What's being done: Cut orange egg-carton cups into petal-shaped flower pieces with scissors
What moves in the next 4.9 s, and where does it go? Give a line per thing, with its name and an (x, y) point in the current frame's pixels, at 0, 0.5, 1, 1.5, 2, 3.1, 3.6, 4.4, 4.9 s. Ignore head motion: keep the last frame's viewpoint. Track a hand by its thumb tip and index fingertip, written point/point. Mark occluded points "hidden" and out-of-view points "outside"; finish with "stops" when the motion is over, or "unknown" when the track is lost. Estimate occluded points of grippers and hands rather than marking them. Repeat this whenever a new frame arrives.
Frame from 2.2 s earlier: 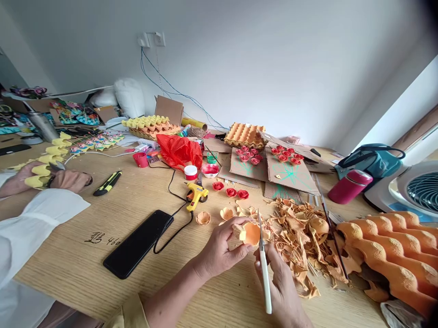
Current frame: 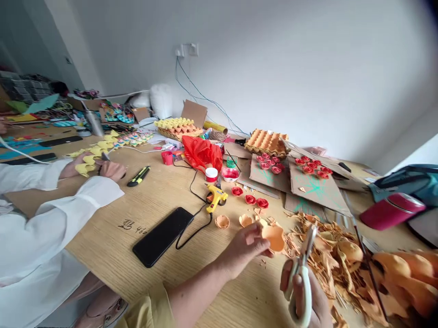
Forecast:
white-handled scissors: (302, 269) (299, 268) (298, 267) (300, 266) (291, 267) (288, 268) (291, 271) stops
orange egg-carton cup: (273, 238) (260, 233) (266, 235) (267, 230) (269, 230) (273, 248) (275, 246) stops
left hand: (273, 244)/(270, 239) (269, 235)/(272, 226) (279, 249)/(273, 237) (274, 239)/(274, 234) (278, 245)/(273, 229) (276, 263)/(279, 247) (278, 261)/(283, 246) (273, 257)/(280, 240) (280, 262)/(280, 235)
right hand: (295, 274)/(285, 273) (289, 275)/(289, 271) (289, 268)/(285, 264) (292, 273)/(287, 265) (286, 276)/(293, 278) (286, 280)/(295, 285) (286, 278)/(299, 292) stops

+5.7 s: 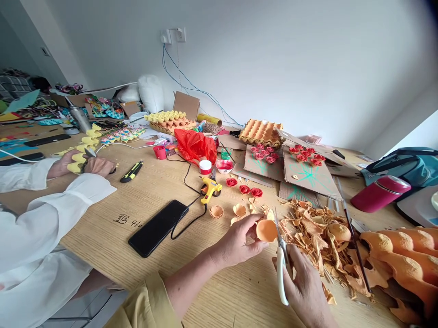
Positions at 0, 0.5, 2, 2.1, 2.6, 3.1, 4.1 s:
white-handled scissors: (282, 251) (282, 256) (296, 253) (286, 255) (278, 260) stops
orange egg-carton cup: (266, 231) (266, 231) (253, 212) (254, 214) (255, 215) (262, 229) (261, 229)
left hand: (268, 248)/(269, 225) (268, 247)/(266, 225) (252, 218)/(254, 208) (254, 219)/(256, 209) (253, 217)/(255, 210) (263, 235)/(263, 222) (261, 232)/(262, 223)
right hand: (273, 260)/(283, 272) (273, 260)/(282, 273) (287, 256)/(285, 259) (278, 259)/(280, 265) (271, 265)/(276, 273) (271, 263)/(274, 269) (270, 262)/(271, 270)

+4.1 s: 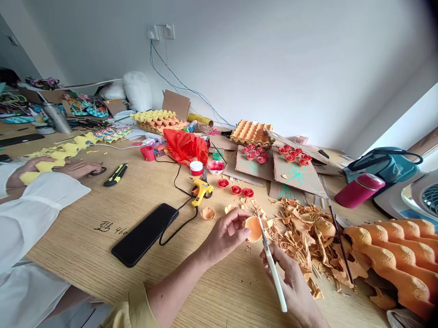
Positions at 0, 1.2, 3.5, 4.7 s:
orange egg-carton cup: (253, 229) (257, 239) (248, 230) (248, 227)
left hand: (253, 231)/(254, 222) (255, 237)/(259, 232) (240, 218)/(254, 229) (242, 215)/(249, 216)

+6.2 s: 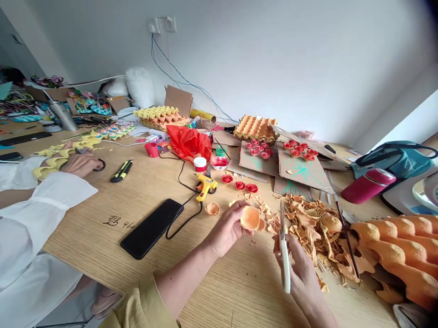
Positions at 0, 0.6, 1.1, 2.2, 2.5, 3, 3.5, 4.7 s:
white-handled scissors: (284, 246) (302, 240) (299, 237) (265, 224) (261, 221) (263, 227) (256, 238) (293, 225)
orange egg-carton cup: (250, 218) (228, 193) (229, 208) (218, 237) (219, 235) (218, 233) (217, 231) hidden
left hand: (243, 208)/(248, 207) (228, 194)/(227, 183) (235, 219)/(228, 200) (226, 251)/(231, 226) (224, 247)/(229, 227) (223, 249)/(227, 223) (223, 235)/(224, 226) (238, 226)/(238, 227)
right hand: (276, 250)/(274, 247) (291, 244)/(286, 245) (286, 246)/(284, 242) (259, 232)/(263, 228) (260, 232)/(262, 230) (261, 234)/(263, 233) (255, 245)/(253, 238) (279, 231)/(283, 228)

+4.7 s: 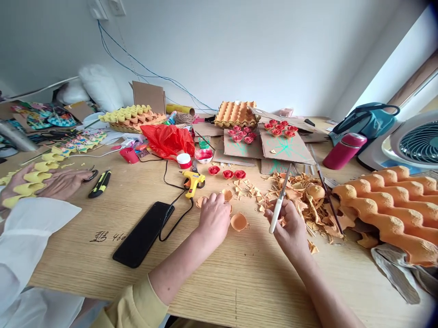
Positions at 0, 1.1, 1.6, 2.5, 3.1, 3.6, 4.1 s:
white-handled scissors: (279, 201) (285, 205) (276, 204) (262, 214) (258, 223) (258, 220) (255, 224)
orange egg-carton cup: (239, 221) (239, 221) (240, 219) (246, 222) (226, 202) (220, 199) (228, 202)
left hand: (230, 214)/(230, 214) (248, 225)/(244, 221) (240, 227)/(241, 228) (246, 231)/(251, 209) (228, 213)/(231, 195) (215, 196)/(231, 196) (233, 215)/(232, 195)
right hand: (267, 210)/(271, 207) (269, 212)/(273, 208) (262, 214)/(265, 209) (255, 223)/(256, 216) (252, 228)/(257, 230) (253, 225)/(255, 229) (251, 228)/(253, 229)

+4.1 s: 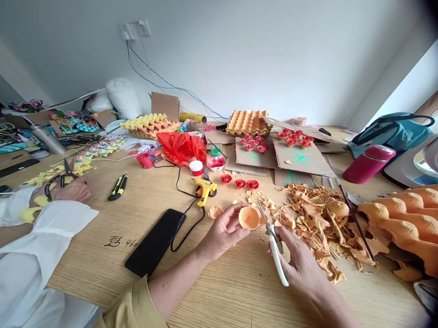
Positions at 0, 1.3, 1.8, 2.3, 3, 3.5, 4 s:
white-handled scissors: (273, 241) (287, 234) (267, 244) stops
orange egg-carton cup: (249, 218) (255, 226) (246, 220) (248, 221) stops
left hand: (252, 231)/(249, 208) (253, 224)/(254, 222) (244, 216)/(248, 219) (249, 223)/(250, 219) (246, 223)/(251, 217) (250, 227)/(249, 218) (249, 225)/(249, 215)
right hand: (269, 245)/(271, 246) (277, 242)/(276, 242) (264, 256)/(268, 249) (264, 254)/(273, 253) (269, 255)/(279, 263) (266, 256)/(276, 257) (268, 256)/(279, 264)

